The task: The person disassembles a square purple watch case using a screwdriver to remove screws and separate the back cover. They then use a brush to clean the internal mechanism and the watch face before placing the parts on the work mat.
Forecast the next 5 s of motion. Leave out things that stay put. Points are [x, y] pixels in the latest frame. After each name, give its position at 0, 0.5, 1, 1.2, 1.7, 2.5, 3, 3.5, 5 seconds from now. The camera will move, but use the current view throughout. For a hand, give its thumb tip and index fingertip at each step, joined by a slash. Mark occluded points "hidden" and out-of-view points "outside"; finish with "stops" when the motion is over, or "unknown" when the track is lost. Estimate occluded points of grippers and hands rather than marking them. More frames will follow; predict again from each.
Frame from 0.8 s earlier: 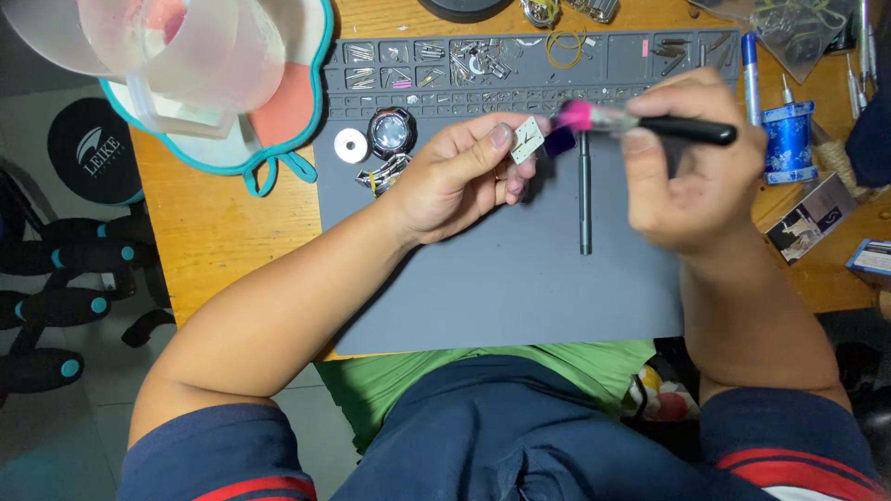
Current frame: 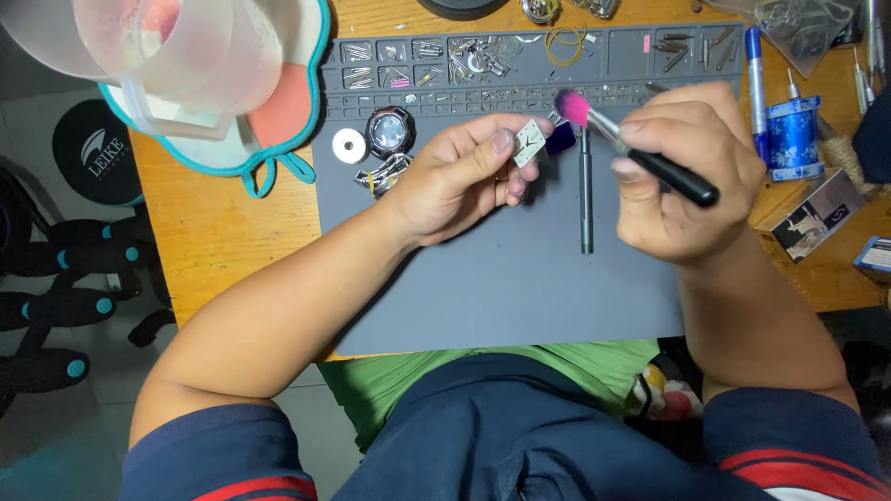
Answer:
black-handled brush with pink bristles: [636, 147] [585, 198] [615, 178] [655, 128] [586, 195] [609, 173] [666, 130] [634, 156] [642, 141]
left hand: [508, 142]/[546, 129] [511, 142]/[547, 125] [512, 143]/[548, 131] [512, 143]/[544, 124] [510, 144]/[542, 126] [511, 144]/[544, 129] [507, 138]/[546, 131] [508, 142]/[545, 124] [530, 168]/[544, 138]
right hand: [618, 158]/[623, 135] [581, 204]/[576, 176] [603, 173]/[606, 150] [632, 132]/[641, 109] [576, 195]/[575, 171] [598, 178]/[601, 155] [649, 134]/[658, 106] [618, 154]/[623, 133] [640, 142]/[643, 112]

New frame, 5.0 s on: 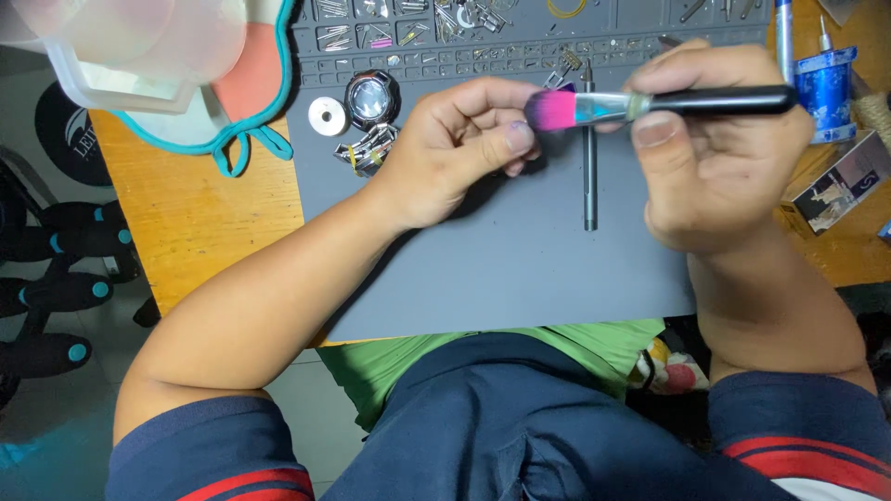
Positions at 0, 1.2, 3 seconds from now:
black-handled brush with pink bristles: [659, 104] [568, 171] [690, 136]
left hand: [527, 139]/[543, 105] [529, 143]/[518, 107] [525, 284]/[520, 245]
right hand: [655, 107]/[658, 70] [567, 161]/[568, 133] unknown

